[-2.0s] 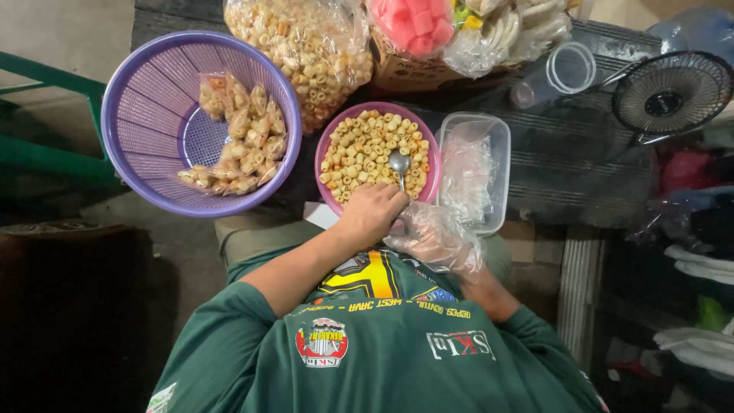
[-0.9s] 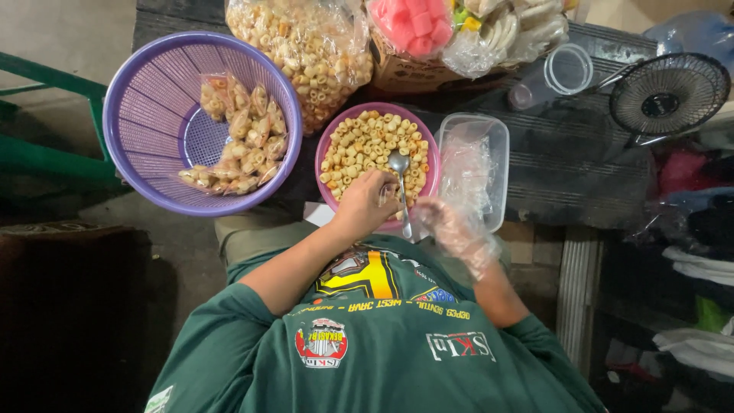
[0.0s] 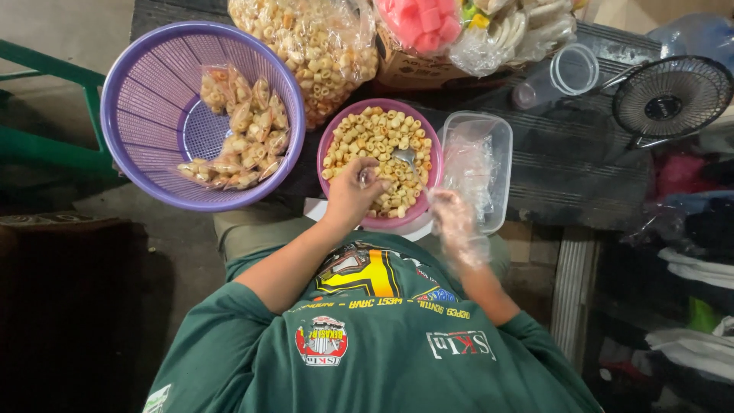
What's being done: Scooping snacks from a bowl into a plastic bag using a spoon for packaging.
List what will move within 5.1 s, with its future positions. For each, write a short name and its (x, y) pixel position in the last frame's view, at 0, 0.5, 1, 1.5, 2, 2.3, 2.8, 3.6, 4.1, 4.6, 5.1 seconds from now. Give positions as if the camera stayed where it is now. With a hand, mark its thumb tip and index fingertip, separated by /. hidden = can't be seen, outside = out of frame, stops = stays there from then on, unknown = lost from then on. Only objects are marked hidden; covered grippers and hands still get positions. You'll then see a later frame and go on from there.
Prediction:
metal spoon: (419, 179) (422, 177) (432, 187) (431, 185) (435, 187) (428, 196) (429, 197) (441, 196) (436, 202) (454, 174) (418, 148)
small clear plastic bag: (367, 178) (361, 180) (360, 177) (364, 177) (374, 185) (376, 188) (378, 188) (379, 185) (380, 187) (360, 178) (355, 178)
left hand: (390, 188)/(379, 166) (386, 189)/(373, 171) (382, 187)/(365, 166) (378, 187)/(365, 168) (377, 191)/(373, 176) (382, 203)/(377, 178) (391, 205)/(380, 176) (392, 201)/(385, 172) (396, 199)/(387, 174) (380, 186)/(372, 162) (378, 187)/(363, 165)
right hand: (432, 207)/(432, 191) (423, 187)/(421, 179) (457, 184)/(449, 186) (467, 184)/(455, 186) (482, 180)/(467, 186) (448, 190)/(444, 191) (455, 189)/(450, 195) (466, 191)/(461, 203) (459, 199)/(455, 209) (472, 186)/(477, 180) (424, 159)/(421, 156)

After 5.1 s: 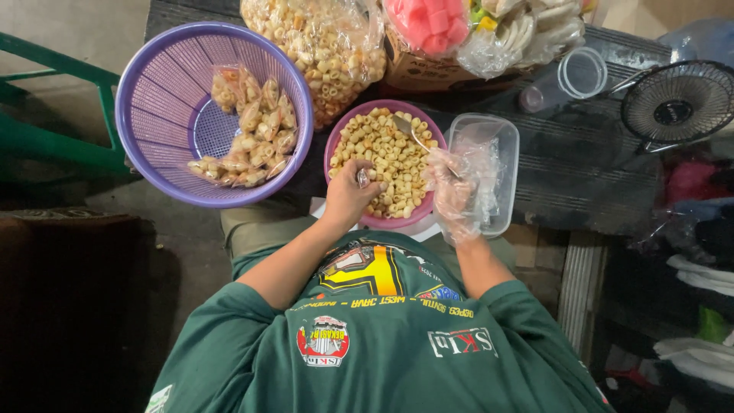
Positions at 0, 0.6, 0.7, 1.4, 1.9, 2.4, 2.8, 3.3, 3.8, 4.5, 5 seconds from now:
metal spoon: (425, 147) (426, 156) (424, 158) (428, 160) (424, 188) (453, 187) (450, 193) (450, 188) (448, 178) stops
right hand: (431, 159)/(429, 156) (452, 153)/(443, 153) (451, 156)/(441, 154) (464, 162)/(451, 160) (438, 198)/(440, 198) (464, 188)/(468, 193) (457, 194)/(462, 196) (460, 187)/(461, 191) (451, 188)/(450, 187) (449, 174)/(447, 169) (473, 174)/(463, 178)

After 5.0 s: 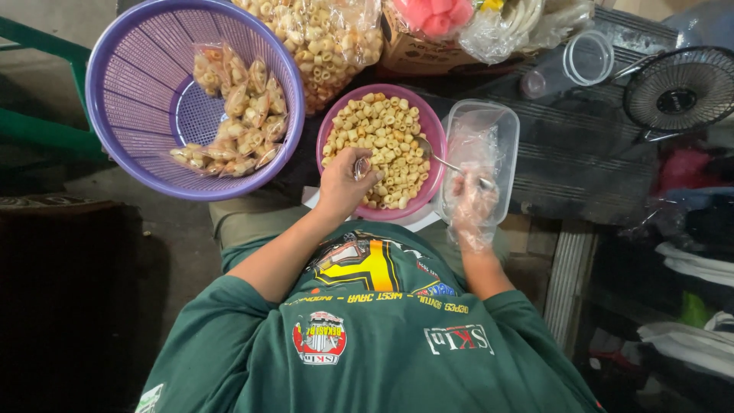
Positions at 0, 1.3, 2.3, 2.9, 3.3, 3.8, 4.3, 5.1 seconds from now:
metal spoon: (446, 164) (453, 169) (444, 168) (445, 165) (452, 162) (431, 175) (448, 170) (438, 173)
right hand: (471, 165)/(460, 168) (476, 170)/(471, 173) (467, 167)/(462, 169) (471, 165)/(464, 165) (469, 170)/(460, 169) (450, 172)/(445, 176) (476, 170)/(469, 172) (484, 173)/(471, 174)

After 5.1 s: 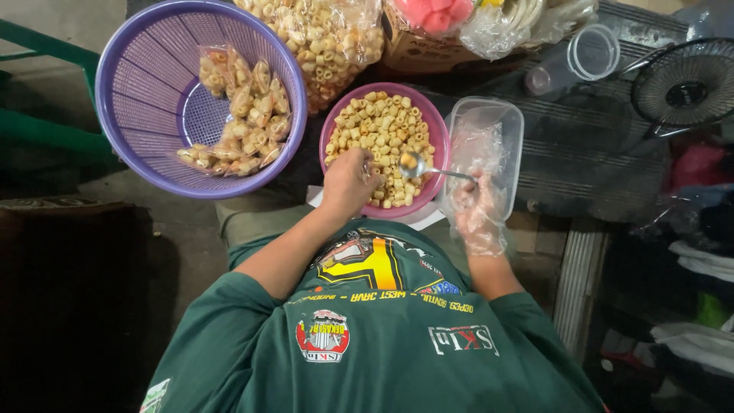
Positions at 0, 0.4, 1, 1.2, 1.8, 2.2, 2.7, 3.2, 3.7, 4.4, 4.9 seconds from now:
metal spoon: (442, 172) (436, 180) (451, 180) (440, 191) (432, 182) (442, 181) (434, 191) (431, 193) (427, 194) (432, 198) (436, 185)
small clear plastic bag: (368, 170) (374, 176) (371, 171) (349, 153) (356, 161) (362, 166) (378, 177) (379, 174) (376, 178) (369, 177) (365, 165)
left hand: (377, 177)/(370, 158) (385, 186)/(378, 163) (385, 177)/(378, 152) (370, 158)/(353, 131) (377, 167)/(362, 147) (379, 172)/(367, 150) (387, 188)/(382, 163) (396, 188)/(385, 159) (393, 188)/(388, 159) (375, 161)/(375, 145) (383, 175)/(373, 156)
right hand: (488, 171)/(475, 173) (459, 172)/(461, 180) (461, 180)/(473, 186) (457, 191)/(471, 184) (448, 178)/(456, 182) (465, 179)/(465, 184) (440, 199)/(451, 198) (439, 208)/(449, 212) (433, 205)/(439, 205) (455, 186)/(456, 190) (460, 182)/(455, 185)

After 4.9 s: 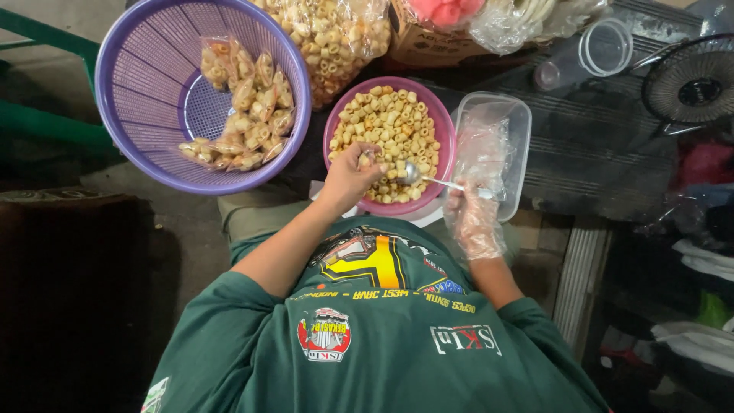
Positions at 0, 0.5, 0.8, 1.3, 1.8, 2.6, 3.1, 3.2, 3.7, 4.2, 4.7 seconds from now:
metal spoon: (439, 181) (456, 179) (449, 184) (453, 178) (435, 189) (454, 182) (444, 192) (442, 193) (430, 196) (437, 190) (451, 178)
small clear plastic bag: (367, 162) (375, 170) (385, 180) (388, 179) (387, 180) (375, 166) (353, 153) (354, 155) (361, 161) (362, 162) (379, 168)
left hand: (385, 172)/(375, 152) (389, 179)/(379, 158) (383, 180)/(386, 165) (396, 192)/(390, 167) (392, 193)/(389, 166) (386, 168)/(381, 147) (375, 157)/(360, 136) (376, 159)/(361, 137) (381, 166)/(367, 144) (381, 168)/(369, 144) (388, 178)/(384, 154)
right hand: (463, 179)/(458, 182) (516, 172)/(495, 178) (487, 170)/(475, 179) (500, 165)/(480, 175) (446, 183)/(447, 188) (471, 182)/(475, 188) (459, 185)/(459, 191) (459, 189)/(460, 194) (426, 191)/(430, 196) (463, 186)/(456, 191) (504, 171)/(484, 181)

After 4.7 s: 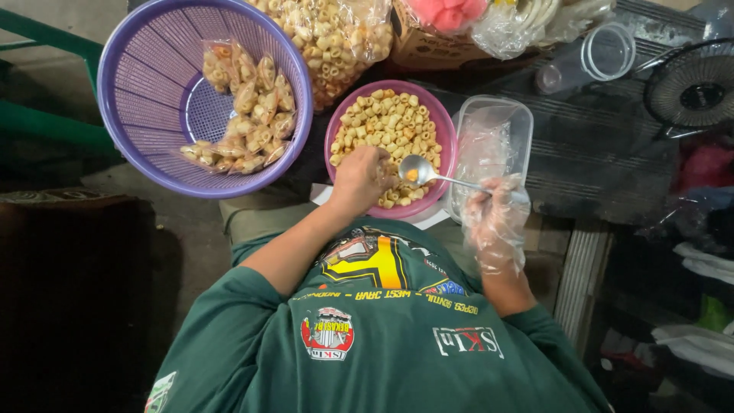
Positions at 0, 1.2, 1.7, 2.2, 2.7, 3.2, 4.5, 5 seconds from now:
metal spoon: (454, 181) (464, 177) (459, 192) (443, 190) (448, 195) (439, 192) (457, 187) (451, 185)
small clear plastic bag: (382, 171) (386, 166) (373, 165) (373, 167) (372, 187) (355, 172) (403, 164) (400, 166)
left hand: (391, 181)/(387, 157) (403, 177)/(402, 152) (370, 144)/(385, 135) (374, 152)/(381, 132) (388, 191)/(385, 171) (380, 183)/(371, 160) (409, 179)/(410, 145) (408, 179)/(403, 150)
right hand: (507, 176)/(487, 185) (487, 185)/(478, 201) (478, 197)/(474, 204) (445, 201)/(444, 206) (466, 199)/(465, 203) (461, 194)/(458, 194) (483, 203)/(479, 200) (470, 200)/(470, 199)

